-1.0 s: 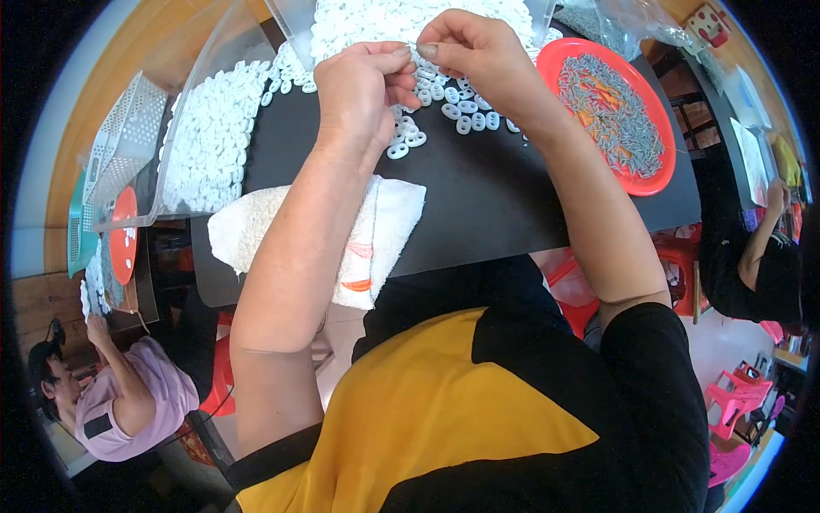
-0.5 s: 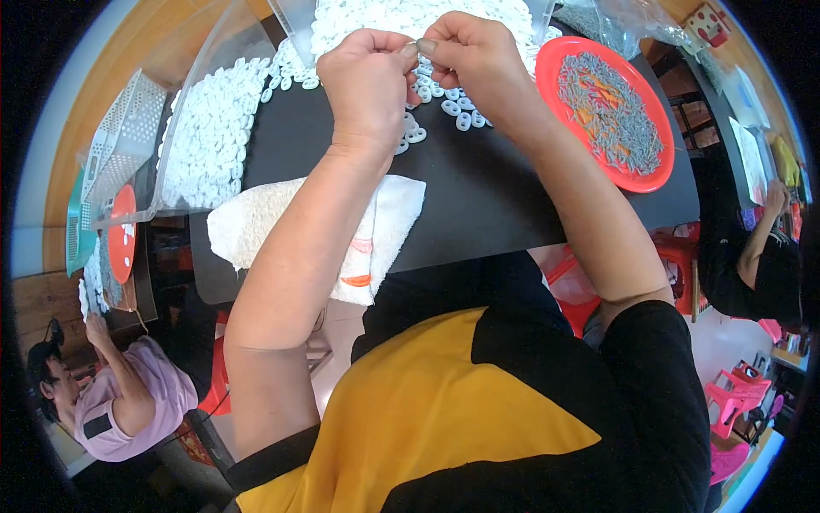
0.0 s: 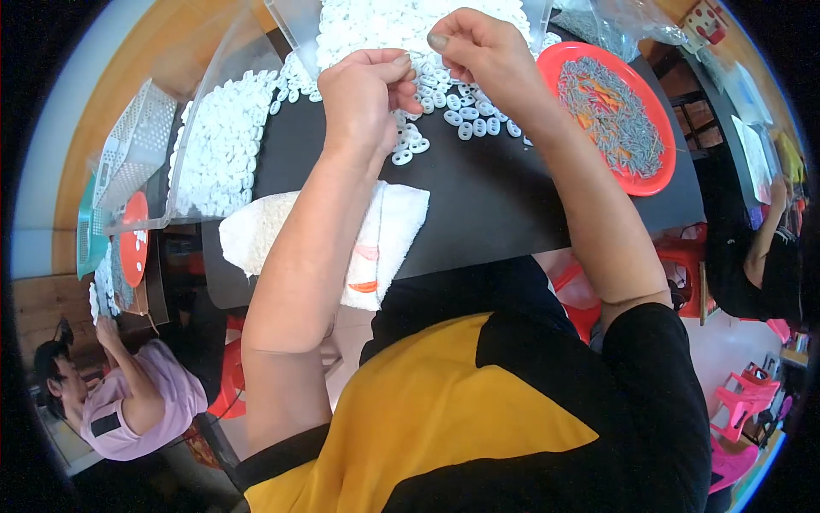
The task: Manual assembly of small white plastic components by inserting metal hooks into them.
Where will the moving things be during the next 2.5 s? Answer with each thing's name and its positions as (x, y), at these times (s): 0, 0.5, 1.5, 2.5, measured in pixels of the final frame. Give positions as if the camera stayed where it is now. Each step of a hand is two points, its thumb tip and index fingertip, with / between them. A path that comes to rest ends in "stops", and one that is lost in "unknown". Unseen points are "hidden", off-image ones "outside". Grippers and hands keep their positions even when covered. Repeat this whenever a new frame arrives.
right hand: (435, 44)/(435, 49) (430, 58)/(430, 57) (421, 56)/(424, 68) (427, 60)/(430, 62)

